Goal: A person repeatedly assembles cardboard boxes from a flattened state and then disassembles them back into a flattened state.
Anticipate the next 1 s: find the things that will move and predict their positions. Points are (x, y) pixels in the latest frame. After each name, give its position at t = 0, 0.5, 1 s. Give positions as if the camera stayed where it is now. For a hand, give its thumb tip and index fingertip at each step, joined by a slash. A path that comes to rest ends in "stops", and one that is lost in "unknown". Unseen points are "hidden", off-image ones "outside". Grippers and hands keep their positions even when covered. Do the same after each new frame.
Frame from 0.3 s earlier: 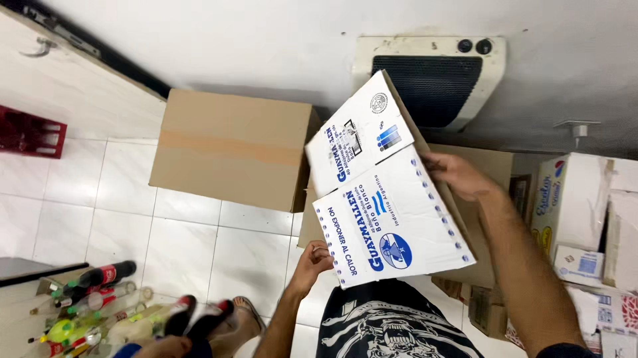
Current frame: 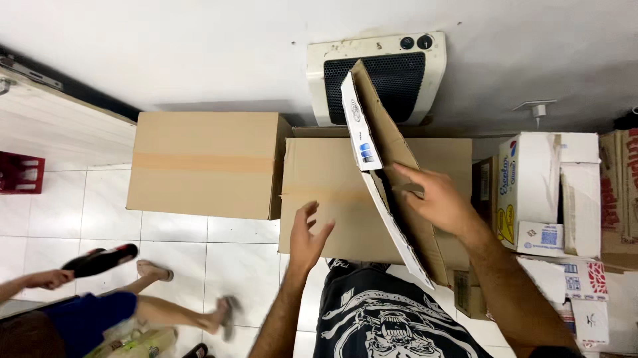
white Guaymallen cardboard box: (391, 179) (379, 190) (374, 195)
left hand: (335, 221)/(313, 203) (322, 189)/(315, 162) (319, 226)/(313, 196)
right hand: (403, 200)/(391, 168) (432, 189)/(412, 164) (421, 170)/(410, 151)

